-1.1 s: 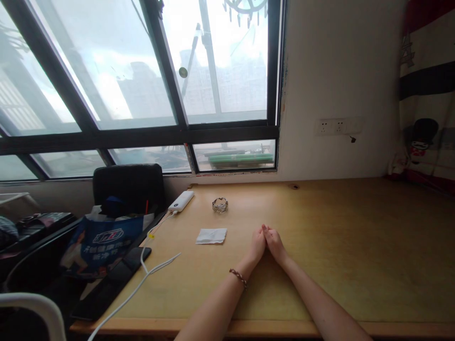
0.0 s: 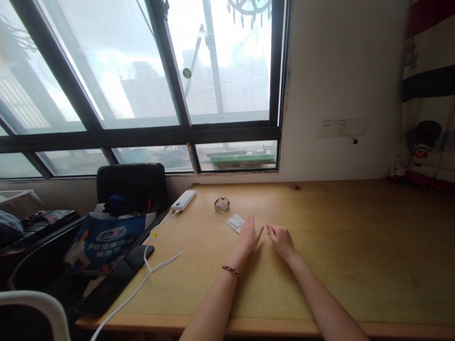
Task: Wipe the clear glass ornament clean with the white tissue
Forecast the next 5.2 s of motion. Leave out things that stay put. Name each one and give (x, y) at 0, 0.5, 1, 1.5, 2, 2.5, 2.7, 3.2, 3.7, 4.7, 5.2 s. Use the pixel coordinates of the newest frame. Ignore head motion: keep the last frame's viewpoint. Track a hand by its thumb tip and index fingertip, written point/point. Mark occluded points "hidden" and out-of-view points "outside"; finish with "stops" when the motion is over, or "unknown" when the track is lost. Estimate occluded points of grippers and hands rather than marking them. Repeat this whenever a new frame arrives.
white tissue: (236, 223) (265, 229) (264, 230) (271, 220) (267, 222) (267, 222) (270, 227) (269, 231) (270, 224) (276, 232) (274, 224)
clear glass ornament: (222, 205) (222, 205) (222, 205) (222, 205) (222, 205) (222, 205) (222, 205) (222, 204) (228, 204) (268, 218) (262, 217)
left hand: (262, 227)/(257, 216) (259, 233)/(257, 226) (263, 229)/(266, 229) (273, 230)/(270, 219) (263, 224)/(256, 216) (257, 219)/(257, 218) (260, 222)/(260, 219) (229, 213)/(227, 205) (230, 213)/(230, 209) (273, 231)/(267, 222) (268, 227)/(261, 221)
right hand: (269, 227)/(269, 236) (272, 229)/(269, 230) (268, 225)/(267, 226) (277, 218)/(274, 218) (279, 217)/(273, 219) (277, 221)/(276, 220) (273, 223)/(272, 221) (277, 229)/(278, 233) (276, 219)/(276, 224) (275, 217)/(274, 218) (278, 216)/(276, 215)

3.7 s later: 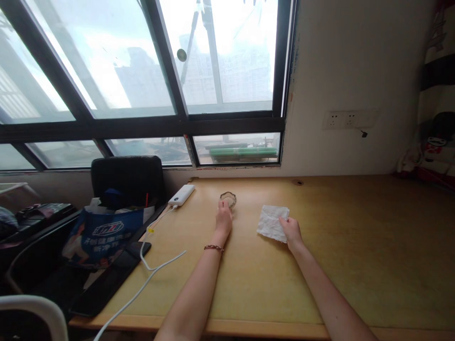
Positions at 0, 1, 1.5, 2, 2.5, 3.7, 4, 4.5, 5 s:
white tissue: (272, 223) (278, 232) (276, 223) (271, 229) (277, 229) (281, 219) (275, 234) (280, 225) (276, 233)
clear glass ornament: (227, 200) (271, 217) (264, 215) (268, 216) (271, 219) (272, 221) (273, 224) (275, 224) (269, 224)
left hand: (230, 209)/(230, 205) (275, 230)/(269, 220) (270, 226)/(262, 218) (273, 229)/(262, 219) (277, 234)/(266, 221) (278, 233)/(271, 221) (272, 230)/(270, 219) (270, 225)/(272, 220) (272, 226)/(273, 225)
right hand: (278, 217)/(278, 222) (278, 215)/(276, 215) (281, 214)/(279, 212) (272, 222)/(271, 219) (276, 219)/(277, 220) (282, 218)/(281, 218) (273, 228)/(273, 228) (282, 224)/(277, 222) (275, 224)/(275, 225)

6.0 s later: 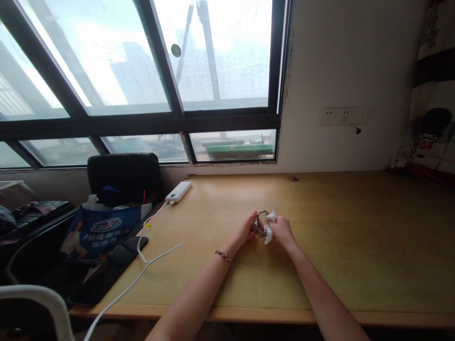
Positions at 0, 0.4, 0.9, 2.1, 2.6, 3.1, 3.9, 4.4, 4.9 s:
white tissue: (269, 227) (270, 226) (268, 232) (270, 230) (270, 228) (273, 227) (270, 223) (271, 217) hidden
clear glass ornament: (261, 224) (265, 217) (265, 219) (264, 219) (265, 231) (267, 216) stops
left hand: (255, 212)/(264, 230) (267, 221)/(268, 226) (269, 227)/(267, 224) (267, 224)/(263, 227) (263, 225)/(258, 233) (267, 225)/(267, 218) (266, 223)/(263, 218) (267, 223)/(265, 220) (269, 226)/(267, 219)
right hand: (267, 219)/(267, 224) (273, 219)/(269, 222) (267, 220)/(267, 225) (270, 221)/(273, 218) (268, 219)/(266, 210) (274, 213)/(272, 218) (271, 214)/(268, 218) (280, 219)/(277, 214) unknown

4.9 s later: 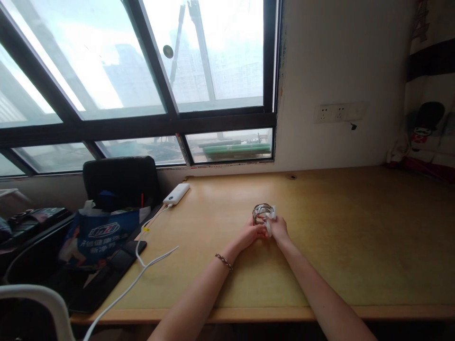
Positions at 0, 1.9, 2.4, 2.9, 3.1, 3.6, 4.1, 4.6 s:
white tissue: hidden (264, 216) (259, 207) (261, 215) (263, 219) (258, 214) (254, 209) (256, 212)
clear glass ornament: (263, 215) (254, 221) (260, 220) (266, 231) (269, 229) (265, 222) (262, 217) (267, 212)
left hand: (267, 225)/(266, 218) (250, 211)/(255, 213) (250, 210)/(252, 210) unknown

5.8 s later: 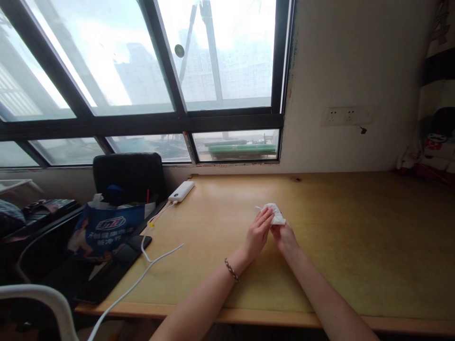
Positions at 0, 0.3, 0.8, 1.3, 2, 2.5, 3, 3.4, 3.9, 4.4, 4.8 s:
white tissue: (274, 213) (268, 215) (257, 216) (261, 211) (268, 208) (265, 208) (277, 212) (275, 212) (271, 214) (265, 209) (270, 214)
clear glass ornament: (274, 220) (266, 230) (267, 219) (270, 218) (271, 225) (273, 218) (284, 212) (283, 211) (280, 217) (271, 220) (280, 214)
left hand: (271, 226)/(277, 216) (265, 217)/(270, 217) (261, 216)/(264, 215) (259, 220)/(263, 208) (258, 226)/(273, 214) (258, 223)/(269, 209) (264, 233)/(278, 217) (262, 234)/(275, 215) (266, 236)/(279, 217) (260, 228)/(267, 208) (263, 234)/(275, 216)
right hand: (273, 216)/(272, 211) (269, 219)/(265, 222) (278, 212)/(273, 214) (280, 212)/(274, 210) (276, 214)/(273, 212) (282, 212)/(275, 208) (294, 210)/(288, 204) (293, 210)/(288, 204) (287, 210)/(284, 210) (280, 212)/(277, 213) (289, 211)/(283, 208)

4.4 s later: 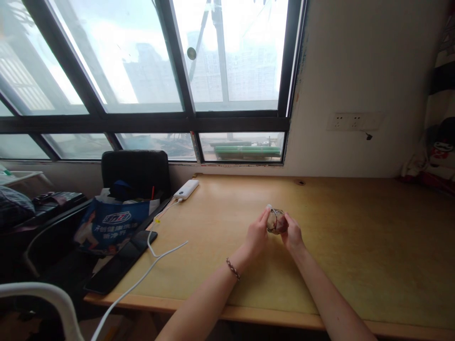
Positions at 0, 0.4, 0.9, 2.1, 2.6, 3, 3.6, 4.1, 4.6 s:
white tissue: (269, 210) (274, 215) (273, 212) (267, 220) (264, 205) (268, 206) (265, 207) (263, 209) (269, 204)
clear glass ornament: (276, 221) (284, 216) (282, 222) (272, 213) (273, 214) (277, 217) (270, 223) (277, 215) (286, 214)
left hand: (264, 228)/(272, 209) (267, 234)/(280, 217) (268, 232)/(282, 218) (261, 213)/(267, 210) (263, 212)/(265, 206) (272, 222)/(276, 216) (266, 219)/(272, 212) (268, 218)/(271, 212) (276, 224)/(279, 213)
right hand: (284, 213)/(281, 214) (293, 213)/(288, 209) (287, 214)/(282, 211) (268, 225)/(281, 200) (268, 224)/(277, 206) (268, 224)/(277, 208) (263, 233)/(269, 215) (270, 222)/(282, 207) (290, 213)/(285, 206)

